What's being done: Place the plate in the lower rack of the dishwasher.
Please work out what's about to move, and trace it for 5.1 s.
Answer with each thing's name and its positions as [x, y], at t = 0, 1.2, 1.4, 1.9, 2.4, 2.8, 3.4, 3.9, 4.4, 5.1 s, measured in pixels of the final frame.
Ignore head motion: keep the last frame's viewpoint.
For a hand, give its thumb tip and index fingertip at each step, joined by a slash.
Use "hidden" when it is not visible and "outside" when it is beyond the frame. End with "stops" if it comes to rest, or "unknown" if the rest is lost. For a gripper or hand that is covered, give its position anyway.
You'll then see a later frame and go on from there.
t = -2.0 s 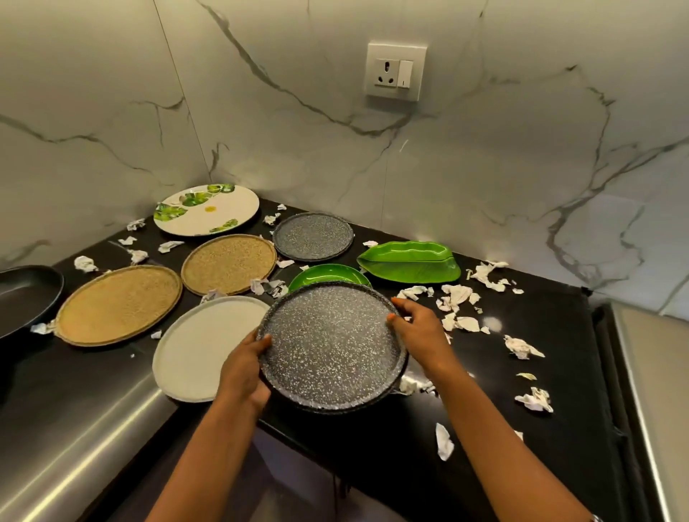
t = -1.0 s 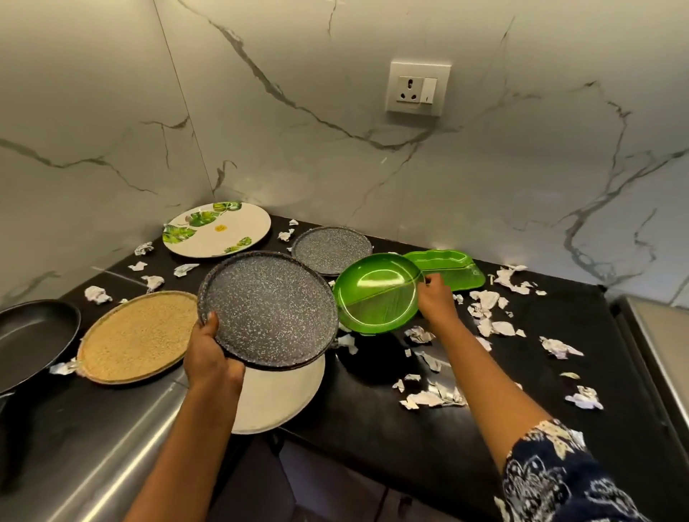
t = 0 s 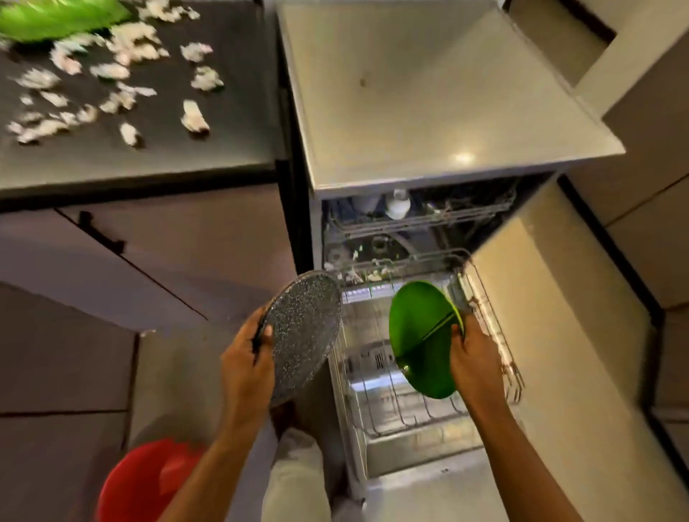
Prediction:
grey speckled plate: [298, 336] [303, 374] [304, 374] [299, 373] [303, 370] [303, 371] [308, 375] [299, 375] [293, 366] [293, 371]
round green plate: [425, 339] [376, 374] [366, 368] [361, 376] [361, 382] [361, 385] [360, 390] [361, 387] [376, 382] [377, 385]
left hand: [271, 327]/[272, 305] [290, 372]/[289, 358] [290, 373]/[289, 359] [286, 370]/[285, 356] [289, 367]/[289, 354] [289, 367]/[289, 354] [293, 370]/[293, 358] [277, 373]/[276, 361] [271, 364]/[271, 352] [270, 370]/[269, 360]
right hand: [457, 327]/[454, 316] [383, 394]/[393, 367] [366, 392]/[375, 364] [353, 396]/[366, 365] [352, 401]/[360, 372] [343, 402]/[358, 375] [372, 422]/[392, 400] [348, 409]/[360, 377] [381, 403]/[394, 376] [388, 390]/[396, 370]

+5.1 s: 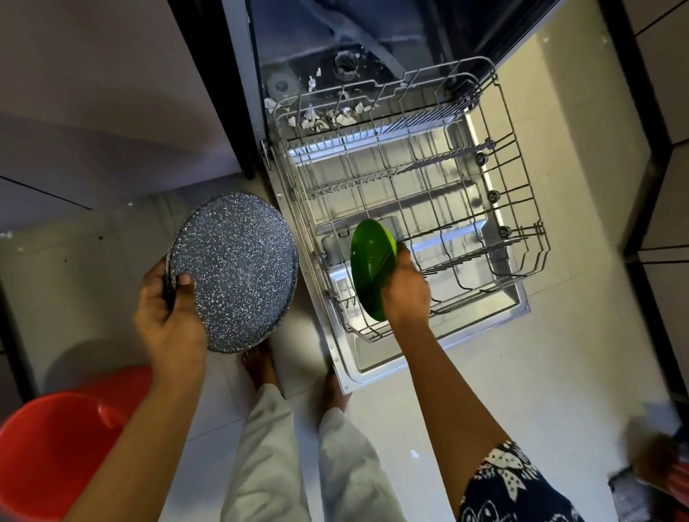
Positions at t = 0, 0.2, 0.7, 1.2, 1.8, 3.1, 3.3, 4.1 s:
grey speckled plate: [233, 272] [230, 272] [226, 255] [225, 254] [243, 259] [443, 264] [427, 267] [415, 263]
round green plate: [374, 269] [390, 284] [365, 273] [366, 272] [368, 275] [378, 278] stops
left hand: [186, 276]/[178, 260] [183, 276]/[175, 259] [175, 260]/[165, 242] [176, 256]/[168, 235] [198, 260]/[192, 242] [377, 296]/[356, 277] [381, 293]/[359, 273] [376, 293]/[362, 272]
right hand: [394, 275]/[404, 244] [426, 297]/[422, 290] [380, 300]/[366, 305] [386, 272]/[396, 283] [363, 282]/[371, 275] [462, 263]/[459, 256] [440, 267]/[437, 256] [430, 262]/[429, 238]

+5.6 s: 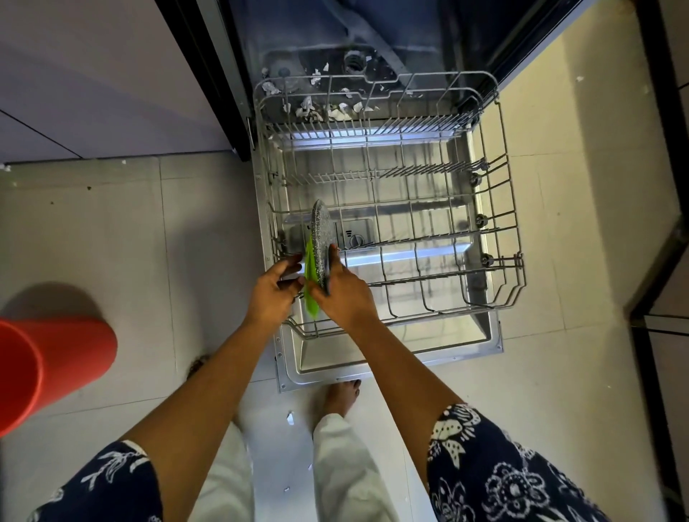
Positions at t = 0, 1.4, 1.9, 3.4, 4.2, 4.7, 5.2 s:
grey speckled plate: [321, 248] [334, 261] hidden hidden hidden hidden hidden
left hand: [303, 281]/[303, 255] [304, 296]/[299, 270] [100, 229]/[110, 195] unknown
right hand: [306, 280]/[334, 242] [352, 319]/[367, 296] [203, 264]/[222, 233] unknown

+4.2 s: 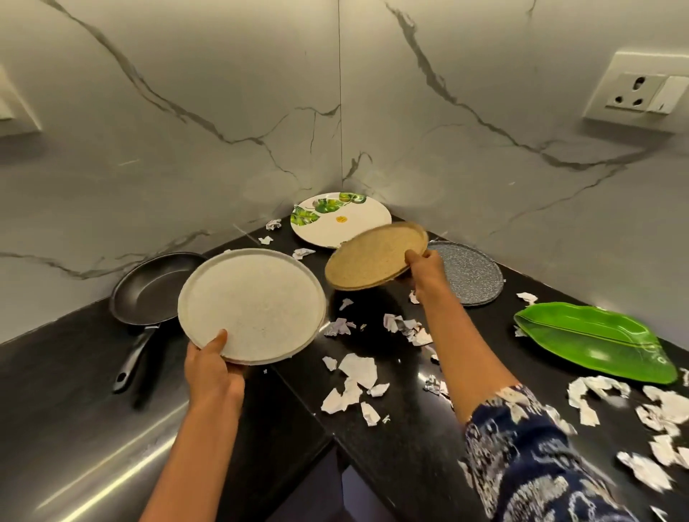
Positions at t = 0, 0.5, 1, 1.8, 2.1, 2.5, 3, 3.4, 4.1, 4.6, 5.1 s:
off-white plate: [252, 307] outside hidden hidden hidden hidden hidden hidden hidden hidden hidden
tan speckled plate: [376, 256] outside hidden hidden hidden outside hidden hidden hidden hidden hidden
left hand: [227, 332]/[208, 317] outside unknown
right hand: [404, 255]/[411, 255] outside unknown

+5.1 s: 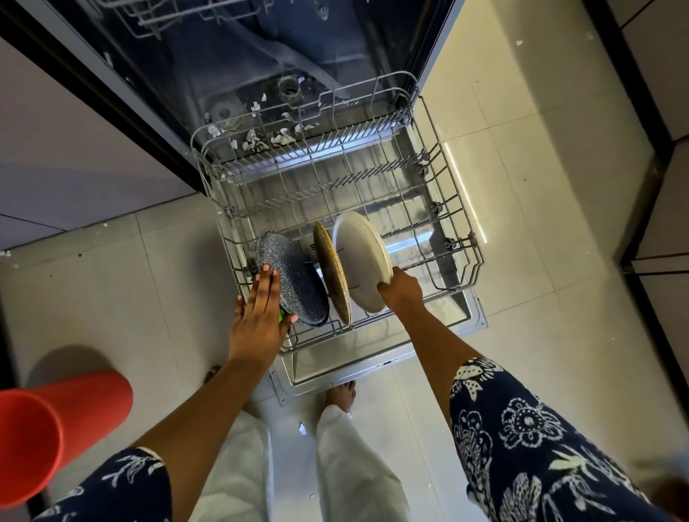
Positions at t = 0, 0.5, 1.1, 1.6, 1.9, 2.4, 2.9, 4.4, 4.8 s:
off-white plate: [362, 262] [365, 261] [365, 261] [381, 251] stops
left hand: [295, 314]/[269, 273] [296, 313]/[272, 272] [295, 316]/[273, 273] [293, 313]/[279, 270] [82, 270]/[92, 230] unknown
right hand: [378, 283]/[389, 279] [385, 288]/[398, 280] [382, 276]/[397, 269] [380, 289]/[414, 262] [259, 242]/[269, 204] unknown

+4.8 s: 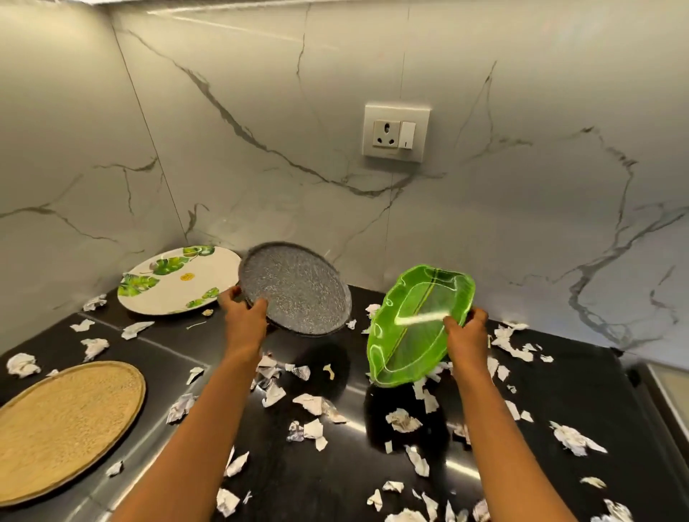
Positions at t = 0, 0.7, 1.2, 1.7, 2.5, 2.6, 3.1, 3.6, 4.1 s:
grey speckled plate: [295, 287] outside outside outside outside outside outside outside outside
green leaf-shaped plate: [419, 325] outside hidden outside outside outside outside outside outside

